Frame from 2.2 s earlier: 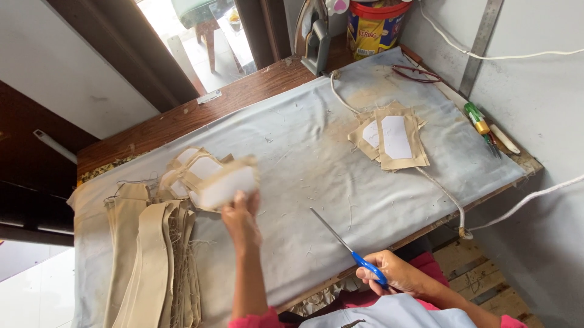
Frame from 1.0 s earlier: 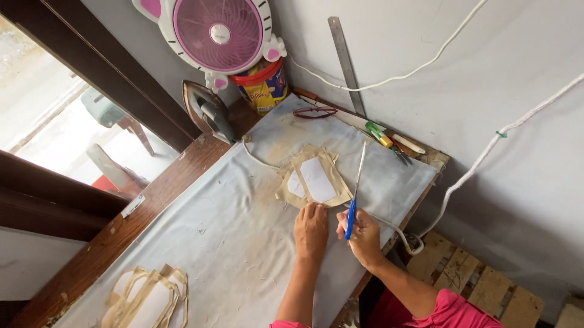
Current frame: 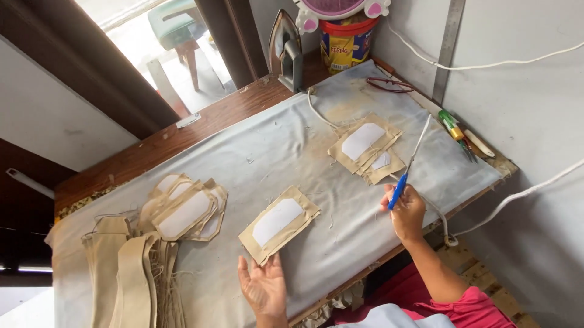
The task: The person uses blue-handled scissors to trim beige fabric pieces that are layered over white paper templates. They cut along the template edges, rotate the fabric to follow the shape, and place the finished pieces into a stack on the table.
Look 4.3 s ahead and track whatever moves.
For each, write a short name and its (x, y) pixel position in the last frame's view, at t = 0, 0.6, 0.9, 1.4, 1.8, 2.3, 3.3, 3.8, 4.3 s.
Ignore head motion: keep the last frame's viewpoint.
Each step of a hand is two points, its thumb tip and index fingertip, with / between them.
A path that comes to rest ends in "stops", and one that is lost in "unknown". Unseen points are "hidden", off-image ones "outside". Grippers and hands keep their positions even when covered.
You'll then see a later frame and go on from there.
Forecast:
blue-handled scissors: (404, 176) (374, 211) (345, 276) (336, 266) (333, 263) (335, 263) (336, 259) (335, 249) (337, 248)
beige fabric piece with white template: (278, 222) (278, 216) (275, 220) (278, 224) (276, 226) (274, 226) (279, 228) (289, 229) (289, 228)
left hand: (240, 258)/(251, 243) (291, 210)/(294, 203) (287, 222)/(283, 210) (298, 225)/(298, 217) (295, 224)/(291, 214) (293, 224)/(288, 214) (303, 226)/(303, 217) (314, 232)/(310, 219) (314, 231)/(310, 218)
right hand: (388, 191)/(388, 200) (377, 232)/(369, 238) (350, 296)/(355, 306) (339, 287)/(346, 297) (336, 282)/(341, 294) (337, 286)/(343, 292) (336, 282)/(339, 288) (337, 268)/(338, 281) (337, 270)/(340, 279)

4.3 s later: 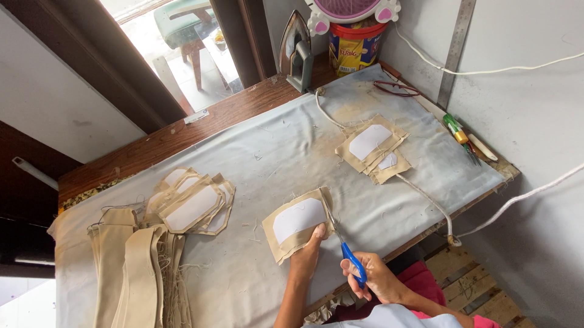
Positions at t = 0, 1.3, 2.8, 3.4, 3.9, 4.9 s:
blue-handled scissors: (343, 243) (335, 252) (338, 253) (341, 261) stops
beige fabric piece with white template: (298, 220) (284, 216) (284, 217) (281, 220) stops
left hand: (322, 225)/(317, 213) (297, 232)/(295, 221) (296, 222)/(286, 209) (289, 227)/(286, 214) (293, 231)/(293, 219) (291, 230)/(290, 218)
right hand: (343, 264)/(345, 274) (338, 270)/(341, 282) (340, 274)/(342, 282) (345, 280)/(351, 290) (341, 276)/(347, 286) (343, 285)/(350, 289)

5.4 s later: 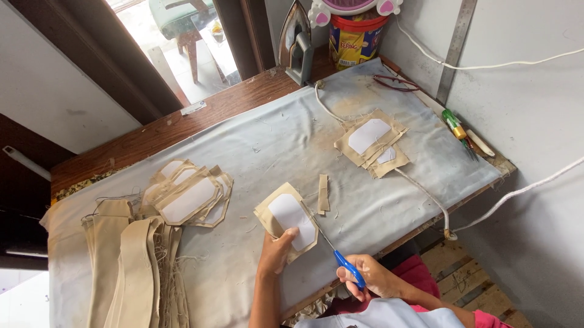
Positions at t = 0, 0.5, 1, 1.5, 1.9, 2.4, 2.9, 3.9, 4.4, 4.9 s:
blue-handled scissors: (335, 251) (336, 252) (333, 245) (331, 245) (329, 237) (334, 241) (347, 261) (341, 244) (344, 248) (356, 258)
beige fabric piece with white template: (288, 220) (287, 217) (295, 219) (292, 219) (298, 221) (292, 223) (290, 229) (299, 236) (299, 235) (303, 240)
left hand: (297, 229)/(294, 214) (287, 218)/(246, 203) (295, 224)/(282, 201) (294, 223)/(281, 201) (298, 226)/(287, 201) (288, 230)/(284, 203) (286, 227)/(286, 206) (294, 233)/(299, 213) (294, 233)/(298, 213) (299, 230)/(296, 214)
right hand: (338, 272)/(344, 280) (340, 276)/(347, 281) (336, 264)/(340, 275) (334, 266)/(337, 274) (330, 256)/(335, 269) (336, 261)/(339, 270) (354, 282)/(363, 290) (346, 263)/(350, 276) (346, 269)/(358, 278) (368, 276)/(370, 288)

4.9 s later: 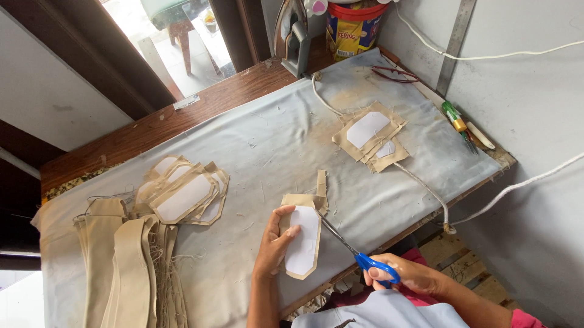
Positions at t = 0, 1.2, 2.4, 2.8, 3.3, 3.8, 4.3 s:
blue-handled scissors: (356, 254) (331, 243) (325, 238) (326, 238) (329, 232) (335, 228) (379, 198)
beige fabric piece with white template: (301, 237) (275, 208) (271, 211) (272, 211) (280, 213) (277, 213) (268, 208)
beige fabric scraps: (321, 190) (321, 190) (321, 190) (321, 190) (321, 190) (321, 190) (340, 196)
left hand: (297, 227)/(294, 211) (285, 219)/(280, 213) (281, 219)/(299, 222) (283, 219)/(302, 224) (291, 221)/(305, 225) (282, 219)/(298, 215) (326, 217)/(336, 215)
right hand: (367, 273)/(370, 285) (336, 258)/(336, 275) (328, 254)/(331, 269) (328, 255)/(333, 268) (329, 251)/(334, 265) (335, 244)/(337, 258) (373, 210)/(369, 224)

